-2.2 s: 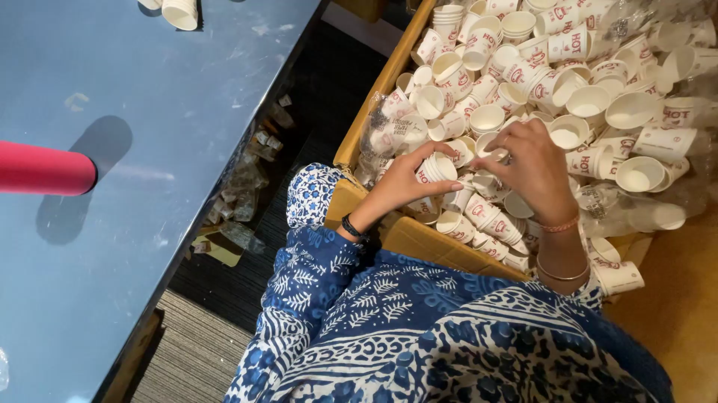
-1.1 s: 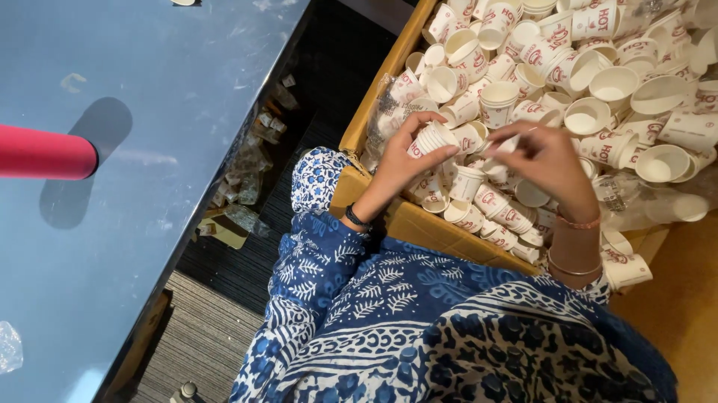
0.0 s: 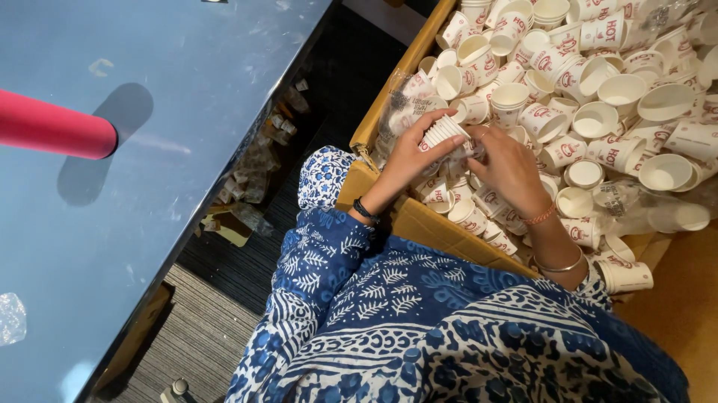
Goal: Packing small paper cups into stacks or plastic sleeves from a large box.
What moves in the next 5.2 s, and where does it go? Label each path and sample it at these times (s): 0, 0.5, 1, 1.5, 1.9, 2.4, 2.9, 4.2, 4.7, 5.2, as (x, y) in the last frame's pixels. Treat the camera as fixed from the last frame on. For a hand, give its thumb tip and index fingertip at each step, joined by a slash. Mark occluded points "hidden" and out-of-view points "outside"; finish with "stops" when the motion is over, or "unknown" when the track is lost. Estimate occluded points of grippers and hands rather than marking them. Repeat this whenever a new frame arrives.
long stack of white paper cups: (444, 137) (443, 140) (443, 139) (441, 144) (446, 144) (447, 152) (445, 144) (462, 162) (451, 135) (461, 126)
white paper cup with red print: (476, 148) (473, 120) hidden hidden hidden hidden hidden hidden hidden hidden
white paper cup with red print: hidden hidden hidden hidden hidden (497, 140) (496, 117) hidden hidden hidden
left hand: (459, 142)/(455, 113) (461, 151)/(458, 112) (462, 148)/(461, 121) (460, 150)/(464, 122) (462, 158)/(465, 129) (464, 170)/(470, 137) (462, 159)/(462, 117) (470, 191)/(484, 132) (463, 156)/(467, 110) (475, 145)/(476, 98)
right hand: (470, 161)/(470, 130) (494, 131)/(500, 112) (491, 126)/(490, 115) (500, 131)/(516, 104) (501, 127)/(518, 111) (493, 142)/(486, 132) (505, 127)/(509, 123) (501, 132)/(510, 121) (488, 111)/(489, 107) (480, 111)/(481, 105)

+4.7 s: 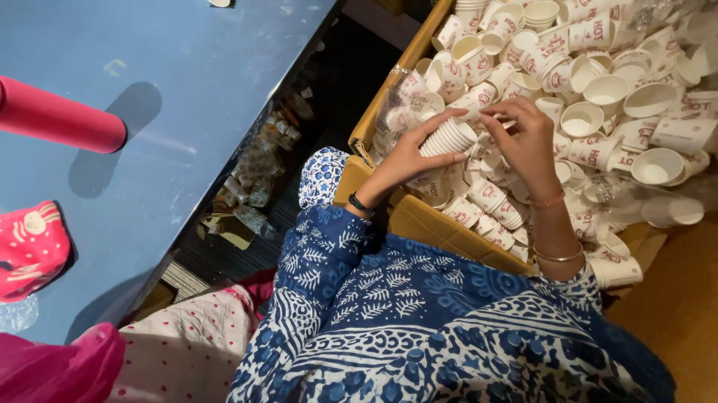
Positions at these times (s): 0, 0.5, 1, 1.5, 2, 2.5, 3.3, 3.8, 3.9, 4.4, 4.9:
long stack of white paper cups: (448, 139) (458, 130) (462, 115) (469, 124) (463, 132) (461, 118) (461, 120) (472, 141) stops
white paper cup with red print: hidden hidden hidden hidden hidden hidden (512, 117) (508, 122) (496, 139) hidden hidden
left hand: (460, 159)/(464, 114) (472, 148)/(472, 102) (467, 133)/(462, 80) (481, 145)/(488, 85) (470, 153)/(481, 99) (467, 135)/(473, 82) (469, 144)/(475, 83) (471, 161)/(484, 96) (473, 171)/(492, 102) (478, 158)/(497, 101) (476, 162)/(495, 99)
right hand: (485, 115)/(486, 111) (478, 115)/(479, 109) (504, 119)/(514, 112) (519, 108)/(510, 99) (497, 140)/(515, 118) (452, 150)/(475, 99) (519, 128)/(505, 99) (527, 112)/(528, 99) (502, 129)/(499, 117) (485, 164)/(489, 140) (499, 142)/(497, 145)

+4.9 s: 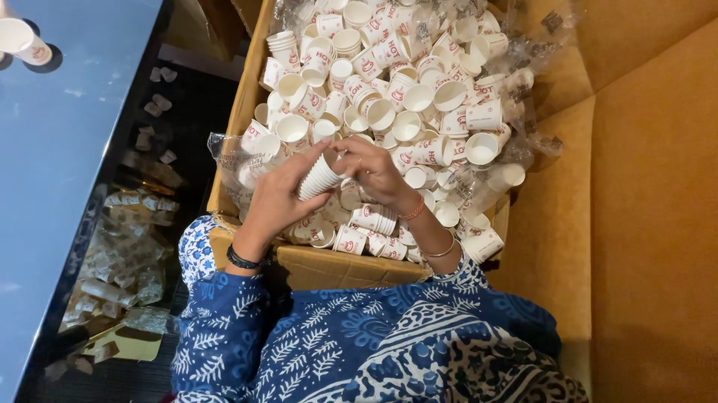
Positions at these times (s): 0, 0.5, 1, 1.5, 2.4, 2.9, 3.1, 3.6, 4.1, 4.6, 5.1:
long stack of white paper cups: (321, 176) (314, 172) (310, 176) (305, 172) (300, 163) (304, 169) (312, 174) (310, 180) (326, 203) (343, 127) (343, 163)
white paper cup with red print: hidden hidden hidden hidden hidden (373, 134) (357, 152) (349, 161) hidden hidden hidden
left hand: (330, 194)/(322, 139) (324, 194)/(315, 141) (317, 196)/(313, 145) (316, 196)/(306, 142) (308, 187)/(292, 130) (310, 190)/(299, 137) (314, 197)/(316, 145) (314, 199)/(313, 148) (327, 235)/(330, 182) (214, 146)/(181, 93) (250, 180)/(255, 174)
right hand: (344, 171)/(344, 173) (373, 128)/(367, 113) (386, 131)/(394, 114) (338, 170)/(347, 119) (339, 195)/(323, 187) (383, 124)/(385, 112) (369, 136)/(368, 128) (363, 143)/(356, 141) (361, 201)/(304, 173) (403, 129)/(340, 121) (427, 145)/(336, 142)

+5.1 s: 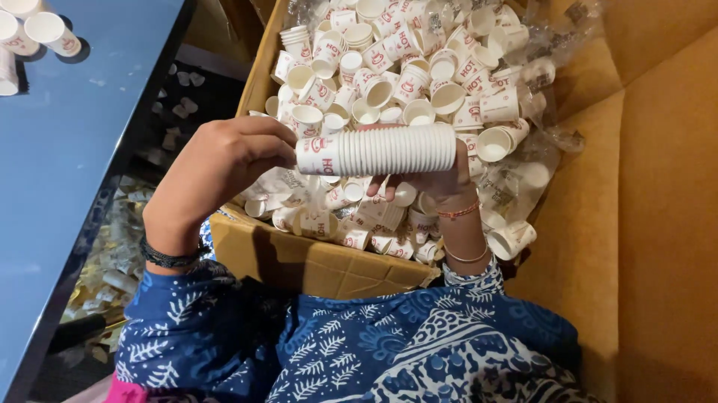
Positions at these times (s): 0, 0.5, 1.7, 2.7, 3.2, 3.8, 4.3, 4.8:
long stack of white paper cups: (377, 151) (380, 145) (356, 162) (340, 180) (337, 174) (334, 168) (310, 183) (283, 243)
clear printed plastic sleeve: hidden hidden (304, 166) (340, 180) (341, 172) (341, 165) (317, 181) (288, 239)
left hand: (283, 165)/(289, 158) (286, 174)/(285, 159) (309, 146)/(312, 139) (371, 125)/(365, 117) (395, 161)/(393, 155) (330, 202)/(329, 131) (317, 214)/(297, 155) (318, 247)/(272, 181)
right hand: (464, 136)/(367, 132) (462, 133)/(377, 132) (436, 142)/(361, 143) (421, 143)/(402, 120) (366, 192)/(372, 148) (387, 150)/(372, 123) (366, 139)/(365, 128) (352, 176)/(339, 126)

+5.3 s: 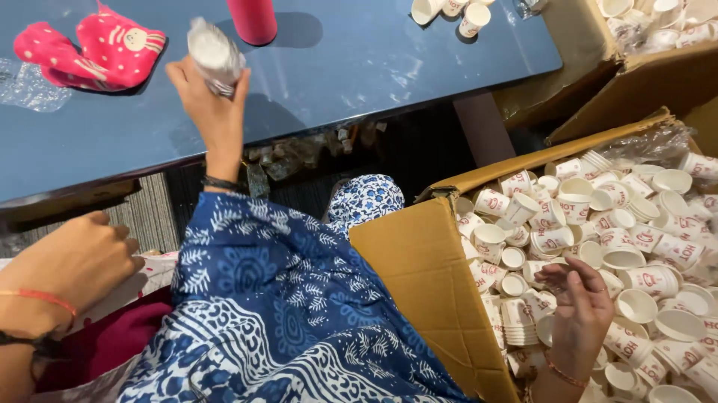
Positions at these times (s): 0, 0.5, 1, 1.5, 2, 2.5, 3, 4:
long stack of white paper cups: (215, 58) (186, 19) (202, 38) hidden hidden hidden hidden hidden
clear printed plastic sleeve: (217, 62) (187, 21) (201, 41) hidden hidden hidden hidden hidden
short stack of white paper cups: hidden hidden hidden hidden (562, 259) (546, 262) (545, 252) (526, 249)
left hand: (249, 77)/(203, 54) (213, 40)/(169, 24) (529, 195)/(526, 126) (542, 244)/(538, 224) (551, 293)/(605, 224) (550, 287)/(557, 253) (541, 279)/(568, 241) (523, 276)/(534, 237)
right hand: (575, 274)/(571, 259) (533, 271)/(525, 258) (496, 290)/(498, 236) (479, 286)/(489, 252) (546, 270)/(585, 247) (572, 269)/(603, 263) (546, 273)/(556, 255) (543, 264)/(550, 240)

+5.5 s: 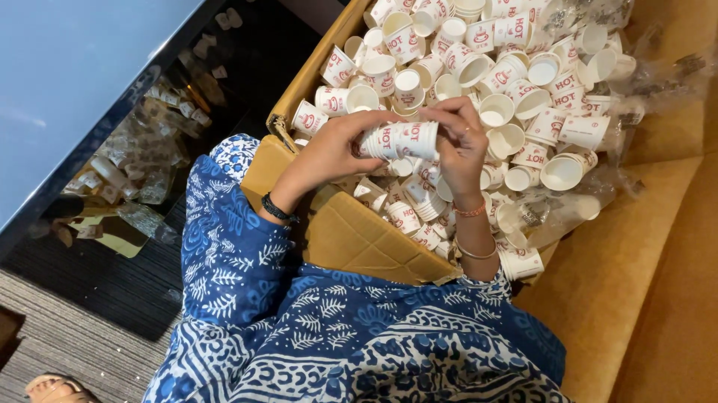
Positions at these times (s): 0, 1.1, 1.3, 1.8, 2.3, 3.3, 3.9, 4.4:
white paper cup with red print: hidden (439, 128) (410, 136) hidden hidden hidden hidden hidden
white paper cup with red print: hidden hidden hidden (407, 152) (404, 120) hidden hidden hidden
white paper cup with red print: hidden hidden hidden hidden hidden hidden (402, 126) (457, 86)
left hand: (381, 164)/(399, 117) (378, 163)/(395, 117) (380, 167)/(395, 112) (382, 154)/(388, 108) (378, 167)/(398, 100) (392, 167)/(379, 133) (397, 159)/(370, 117) (392, 165)/(379, 127)
right hand: (431, 132)/(424, 114) (457, 126)/(454, 103) (430, 131)/(422, 111) (396, 161)/(407, 129) (423, 129)/(428, 116) (391, 160)/(395, 129) (415, 136)/(420, 111) (422, 140)/(436, 114)

